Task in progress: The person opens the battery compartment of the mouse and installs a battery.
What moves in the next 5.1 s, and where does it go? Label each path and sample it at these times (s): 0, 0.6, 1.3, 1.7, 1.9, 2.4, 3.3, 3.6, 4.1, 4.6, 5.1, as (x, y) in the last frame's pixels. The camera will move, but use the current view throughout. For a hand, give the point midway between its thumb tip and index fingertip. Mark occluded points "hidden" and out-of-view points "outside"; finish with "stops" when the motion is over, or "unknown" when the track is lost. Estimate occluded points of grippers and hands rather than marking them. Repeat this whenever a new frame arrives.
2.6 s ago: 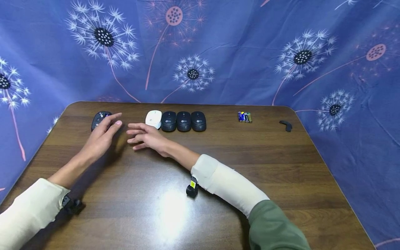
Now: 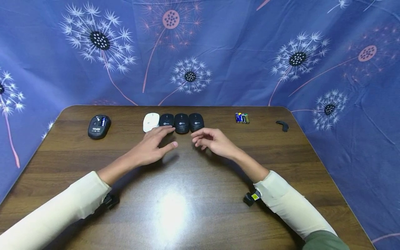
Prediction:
black wireless mouse: (196, 122) (196, 122) (196, 122) (197, 124) (197, 123) (197, 123) (198, 135) (196, 139) (194, 145) (191, 149) (191, 149)
left hand: (178, 136) (187, 134) (195, 131) (199, 131) (199, 131) (200, 131) (200, 144) (197, 149) (193, 156) (189, 159) (190, 151)
right hand: (198, 139) (207, 132) (208, 131) (205, 130) (205, 131) (205, 131) (207, 143) (205, 148) (203, 154) (200, 157) (200, 150)

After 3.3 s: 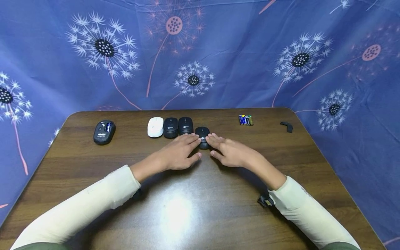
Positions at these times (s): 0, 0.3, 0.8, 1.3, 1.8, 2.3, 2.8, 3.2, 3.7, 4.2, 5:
black wireless mouse: (202, 138) (201, 142) (199, 148) (196, 152) (195, 152) (196, 153) (197, 153) (196, 148) stops
left hand: (204, 147) (201, 152) (198, 159) (194, 162) (195, 154) (195, 156) (196, 155) (195, 148) (196, 141) stops
right hand: (212, 146) (210, 151) (208, 157) (205, 160) (204, 152) (202, 153) (203, 154) (201, 147) (202, 142) (201, 141) (198, 140)

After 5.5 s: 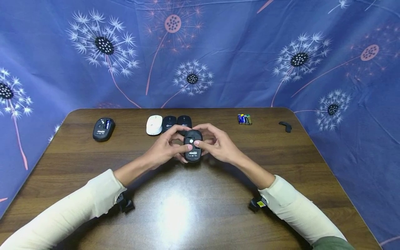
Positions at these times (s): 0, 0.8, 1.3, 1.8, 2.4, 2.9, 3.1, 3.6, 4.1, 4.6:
black battery cover: hidden (204, 122) (223, 123) (246, 122) (270, 125) (282, 133) (284, 134) (285, 135) (284, 135) hidden
right hand: (197, 136) (210, 124) (229, 124) (252, 122) (275, 124) (287, 132) (290, 133) (292, 135) (290, 128) (273, 123)

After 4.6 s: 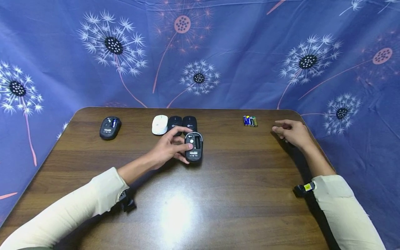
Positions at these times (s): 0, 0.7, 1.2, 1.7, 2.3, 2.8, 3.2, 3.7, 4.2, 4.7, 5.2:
green and gold battery: (255, 122) (255, 122) (256, 122) (259, 121) (260, 120) (264, 116) (266, 118) (265, 123) (250, 128) (232, 134) (216, 138)
right hand: (279, 125) (263, 120) (261, 120) (264, 118) (263, 118) (268, 112) (270, 114) (269, 118) (253, 125) (234, 130) (217, 135)

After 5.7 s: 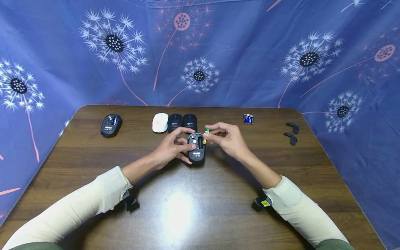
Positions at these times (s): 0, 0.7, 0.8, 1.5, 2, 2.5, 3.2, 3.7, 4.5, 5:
black wireless mouse: (196, 148) (197, 147) (196, 146) (196, 146) (195, 146) (193, 144) (185, 144) (175, 149) (158, 153) (150, 151)
green and gold battery: (206, 136) (201, 141) (200, 141) (200, 141) (199, 141) (197, 139) (190, 140) (179, 145) (162, 148) (154, 146)
left hand: (198, 139) (199, 138) (198, 138) (197, 137) (197, 138) (194, 135) (187, 136) (176, 141) (158, 145) (149, 143)
right hand: (208, 133) (202, 137) (202, 138) (202, 134) (201, 134) (199, 135) (191, 140) (181, 146) (162, 149) (153, 147)

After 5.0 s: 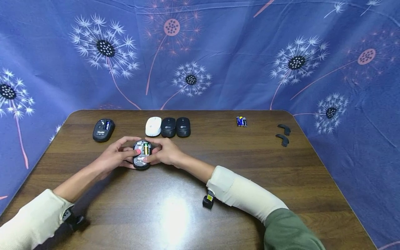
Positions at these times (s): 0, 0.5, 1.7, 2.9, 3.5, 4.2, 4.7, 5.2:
black wireless mouse: (143, 155) (132, 155) (106, 154) (91, 151) stops
green and gold battery: (146, 149) (136, 149) (111, 148) (96, 146) (96, 146) hidden hidden hidden
left hand: (141, 146) (132, 148) (104, 148) (87, 144) (85, 136) (104, 136) (119, 136) (132, 138)
right hand: (146, 151) (134, 151) (114, 155) (101, 155) (113, 155) (133, 156) (146, 155) (159, 152)

